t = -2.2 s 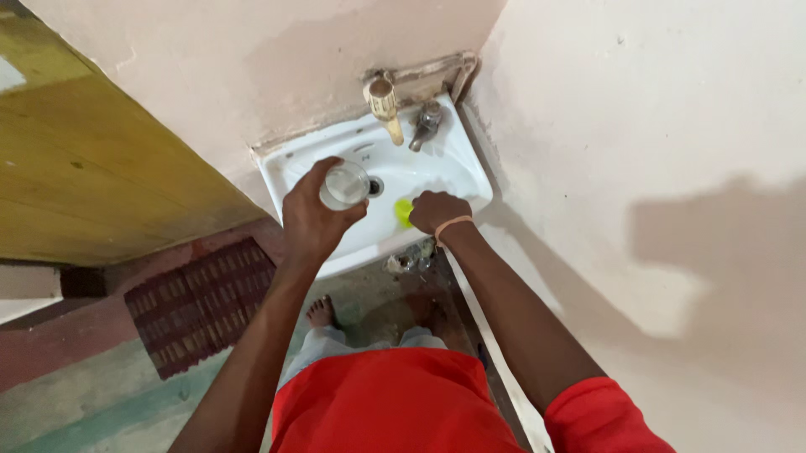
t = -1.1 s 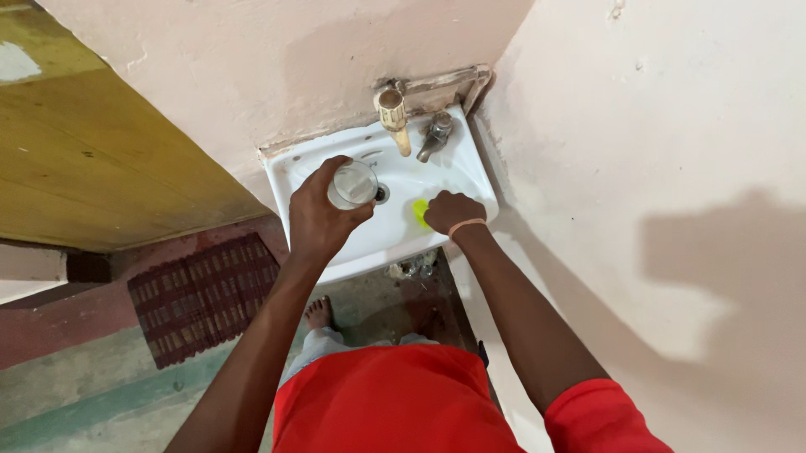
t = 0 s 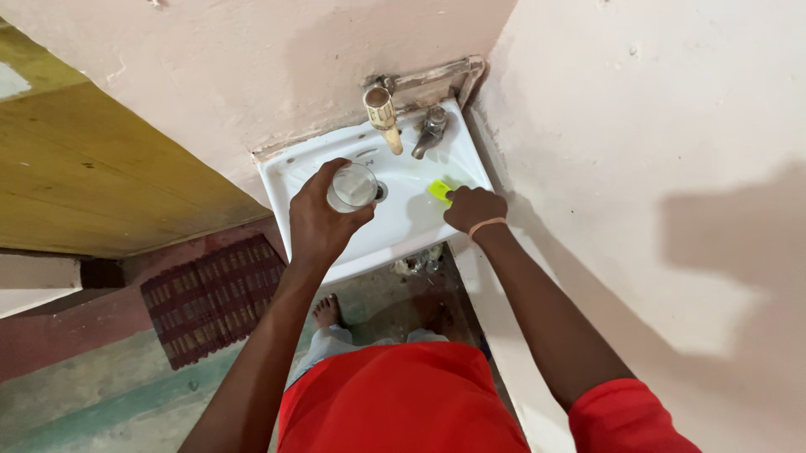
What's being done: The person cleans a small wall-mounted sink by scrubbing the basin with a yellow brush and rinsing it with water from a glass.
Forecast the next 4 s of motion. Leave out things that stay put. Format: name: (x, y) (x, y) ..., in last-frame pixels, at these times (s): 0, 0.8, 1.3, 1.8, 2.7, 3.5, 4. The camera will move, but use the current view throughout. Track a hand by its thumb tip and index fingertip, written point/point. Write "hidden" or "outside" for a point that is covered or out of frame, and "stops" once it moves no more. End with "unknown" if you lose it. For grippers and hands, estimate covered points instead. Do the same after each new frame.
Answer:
yellow scrub brush: (442, 191) (446, 187) (433, 176) (428, 176) (442, 205) (423, 210) (413, 219)
right hand: (454, 207)/(457, 199) (457, 191)/(467, 191) (452, 198)/(439, 192) (453, 201)/(438, 193) (456, 189)/(466, 188) (439, 196)/(451, 200) (427, 212)/(426, 209)

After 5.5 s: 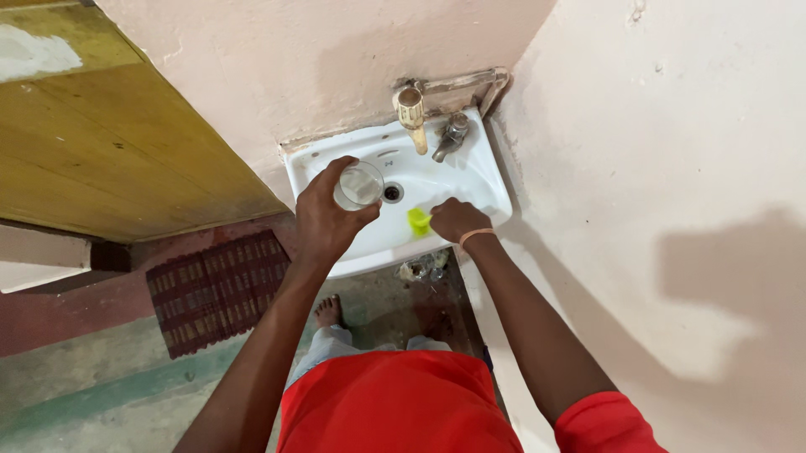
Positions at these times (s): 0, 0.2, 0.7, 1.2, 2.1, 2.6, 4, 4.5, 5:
clear drinking glass: (359, 185) (357, 186) (352, 187) (350, 184) (351, 184) (357, 186) (376, 169) stops
yellow scrub brush: (419, 220) (414, 220) (416, 221) (395, 232) (400, 232) (427, 227) (448, 208) stops
left hand: (378, 207)/(353, 159) (376, 208)/(352, 160) (371, 207)/(347, 160) (368, 206)/(346, 157) (367, 207)/(347, 157) (372, 208)/(354, 159) (395, 194)/(377, 145) stops
right hand: (438, 216)/(433, 213) (428, 218)/(427, 213) (430, 219)/(426, 217) (417, 228)/(411, 223) (417, 221)/(428, 227) (448, 232)/(443, 224) (470, 212)/(465, 204) (460, 207)/(460, 206) (462, 198)/(469, 202)

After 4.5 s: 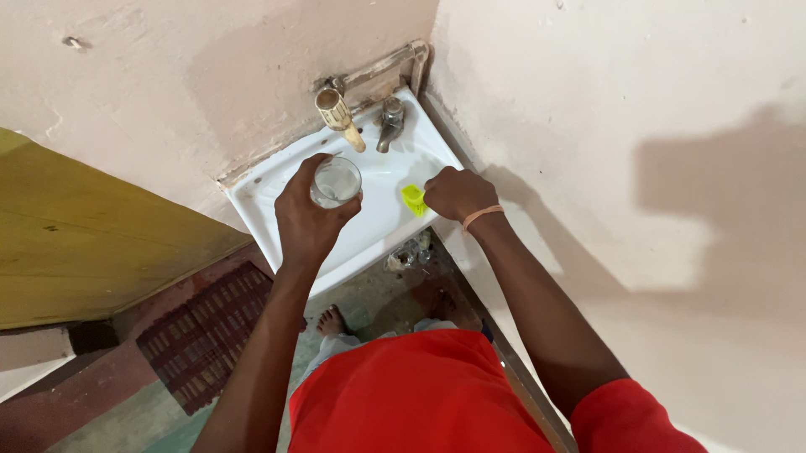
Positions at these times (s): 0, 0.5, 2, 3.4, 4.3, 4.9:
clear drinking glass: (335, 181) (334, 182) (334, 186) (327, 190) stops
yellow scrub brush: (414, 199) (417, 198) (379, 219) (386, 214) (374, 221) (373, 222)
left hand: (359, 199)/(329, 158) (360, 200)/(328, 158) (360, 203)/(328, 161) (351, 208)/(319, 165) stops
right hand: (430, 191)/(431, 191) (430, 182)/(440, 184) (394, 221)/(390, 213) (397, 216)/(395, 208) (387, 224)/(384, 216) (387, 228)/(386, 218)

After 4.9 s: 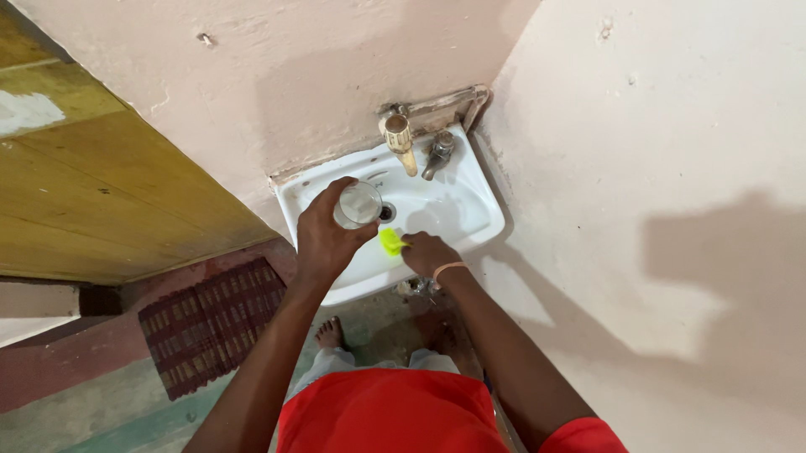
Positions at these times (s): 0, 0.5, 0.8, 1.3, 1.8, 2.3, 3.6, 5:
clear drinking glass: (358, 205) (352, 202) (348, 204) (340, 197) (328, 195) (313, 194) (312, 198) (312, 203)
yellow scrub brush: (392, 242) (401, 235) (377, 247) (377, 246) (365, 235) (369, 236) (346, 260) (354, 250)
left hand: (377, 225)/(353, 179) (370, 225)/(348, 178) (367, 223)/(343, 178) (357, 219)/(335, 169) (342, 217)/(327, 165) (331, 216)/(313, 166) (328, 221)/(311, 172) (328, 225)/(311, 177)
right hand: (405, 250)/(405, 240) (419, 248)/(414, 233) (394, 255)/(396, 251) (393, 254)/(390, 243) (374, 255)/(376, 241) (382, 254)/(383, 239) (389, 262)/(378, 258) (374, 273)/(374, 254)

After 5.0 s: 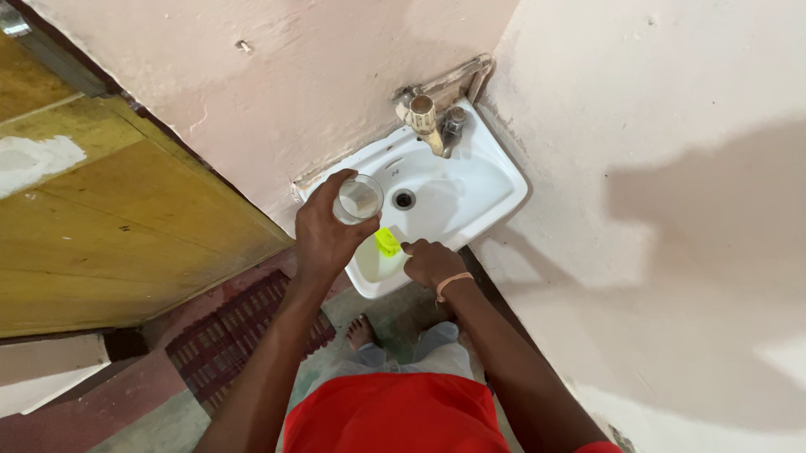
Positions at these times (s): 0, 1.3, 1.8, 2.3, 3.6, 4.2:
yellow scrub brush: (388, 243) (378, 248) (378, 251) (401, 233) (388, 235) (382, 235)
right hand: (413, 261)/(407, 244) (415, 253)/(404, 246) (411, 256)/(399, 246) (419, 241)/(415, 230) (416, 255)/(405, 240) (411, 257)/(396, 240)

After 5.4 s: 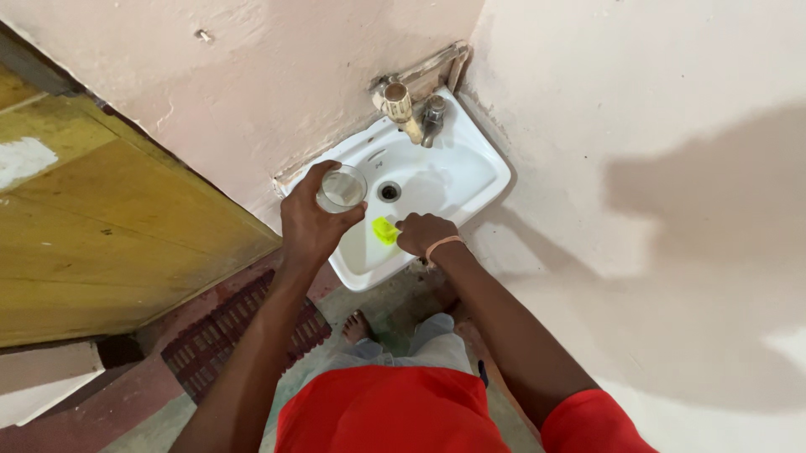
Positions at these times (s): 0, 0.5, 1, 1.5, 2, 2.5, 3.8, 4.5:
clear drinking glass: (341, 189) (346, 186) (342, 185) (347, 187) (357, 187) (363, 185) (375, 180) (374, 182)
yellow scrub brush: (385, 230) (391, 234) (389, 234) (399, 224) (413, 208) (400, 229) (409, 226) (422, 213)
left hand: (365, 208)/(336, 166) (370, 206)/(342, 163) (366, 206)/(337, 163) (371, 206)/(342, 164) (383, 205)/(349, 166) (392, 199)/(355, 165) (404, 191)/(362, 156) (403, 193)/(361, 162)
right hand: (403, 233)/(410, 228) (400, 222)/(415, 229) (406, 220)/(414, 226) (413, 215)/(421, 215) (428, 202)/(435, 205) (415, 210)/(424, 211) (431, 210)/(418, 215) (451, 213)/(433, 205)

